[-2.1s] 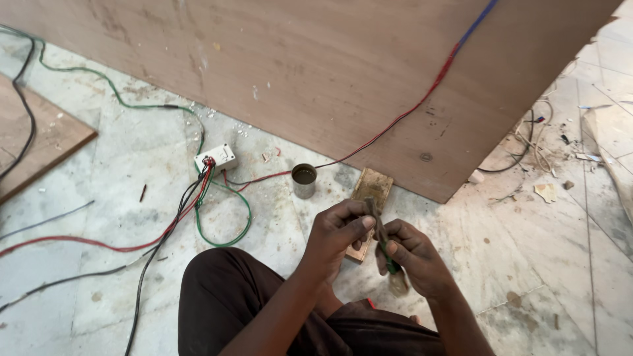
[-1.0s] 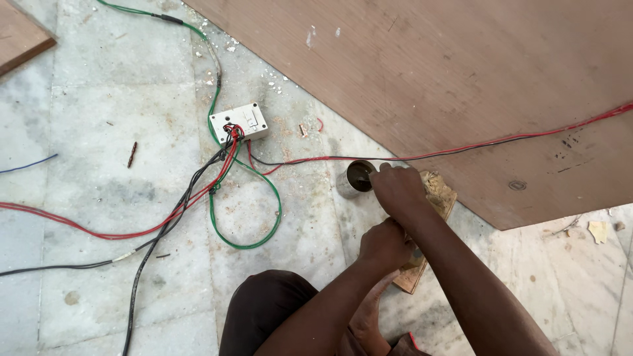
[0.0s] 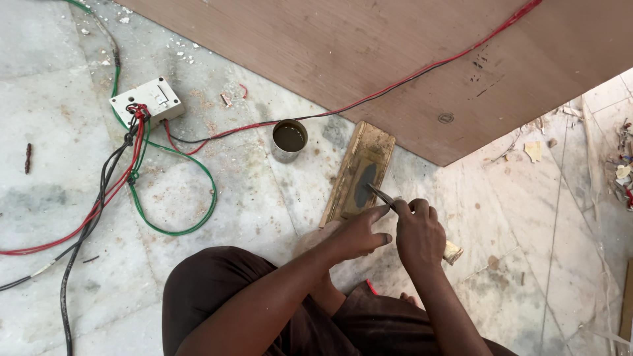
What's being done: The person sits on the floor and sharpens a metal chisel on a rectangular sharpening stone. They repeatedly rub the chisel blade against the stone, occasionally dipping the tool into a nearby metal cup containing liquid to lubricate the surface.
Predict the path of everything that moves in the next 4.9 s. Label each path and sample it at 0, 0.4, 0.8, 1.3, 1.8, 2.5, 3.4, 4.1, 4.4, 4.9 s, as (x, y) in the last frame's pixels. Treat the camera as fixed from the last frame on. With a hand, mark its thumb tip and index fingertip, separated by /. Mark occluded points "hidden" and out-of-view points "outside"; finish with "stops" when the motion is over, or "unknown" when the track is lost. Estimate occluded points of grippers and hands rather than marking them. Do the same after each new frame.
metal chisel with wooden handle: (408, 216) (407, 217) (405, 218) (409, 218) (412, 211) (413, 208) (414, 198) (419, 198) (415, 224) (412, 203)
left hand: (391, 238)/(387, 203) (390, 239)/(389, 213) (389, 230)/(394, 208) (385, 227)/(391, 211) (385, 239)/(381, 210) (373, 229)/(376, 193) (366, 214)/(378, 187) (374, 218)/(384, 180) (369, 243)/(381, 198) (364, 223)/(377, 185)
right hand: (405, 218)/(399, 206) (405, 219)/(403, 208) (402, 221)/(399, 204) (400, 219)/(399, 210) (412, 215)/(386, 194) (409, 212)/(389, 189) (408, 207)/(393, 183) (411, 206)/(399, 183) (406, 225)/(393, 204) (405, 208)/(395, 183)

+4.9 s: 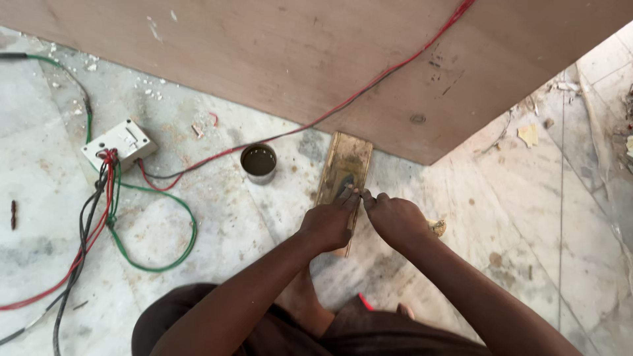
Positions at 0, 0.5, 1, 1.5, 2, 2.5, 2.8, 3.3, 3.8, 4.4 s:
metal chisel with wooden handle: (390, 208) (393, 226) (389, 212) (392, 203) (393, 233) (396, 205) (395, 219) (399, 203) (391, 233) (395, 208)
left hand: (342, 234)/(352, 193) (343, 253)/(357, 205) (344, 234)/(355, 195) (348, 218)/(356, 188) (348, 254)/(364, 212) (349, 222)/(361, 192) (344, 238)/(358, 205) (358, 224)/(368, 184) (339, 245)/(354, 204) (347, 234)/(359, 194)
right hand: (383, 214)/(370, 189) (385, 228)/(370, 206) (385, 216)/(372, 194) (386, 209)/(373, 184) (387, 237)/(371, 213) (387, 211)/(377, 191) (389, 223)/(376, 204) (389, 205)/(381, 189) (383, 230)/(369, 208) (389, 212)/(376, 192)

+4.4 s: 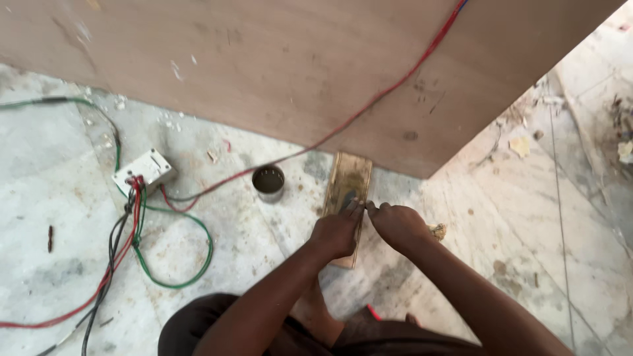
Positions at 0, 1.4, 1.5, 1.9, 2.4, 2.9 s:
metal chisel with wooden handle: (392, 216) (393, 236) (394, 217) (394, 220) (392, 223) (388, 245)
left hand: (347, 242)/(357, 204) (352, 260)/(359, 215) (355, 245)/(361, 205) (357, 243)/(362, 203) (355, 250)/(360, 211) (352, 263)/(355, 219)
right hand: (386, 220)/(373, 201) (387, 238)/(371, 217) (387, 221)/(377, 202) (385, 220)/(374, 201) (381, 221)/(374, 209) (380, 242)/(367, 221)

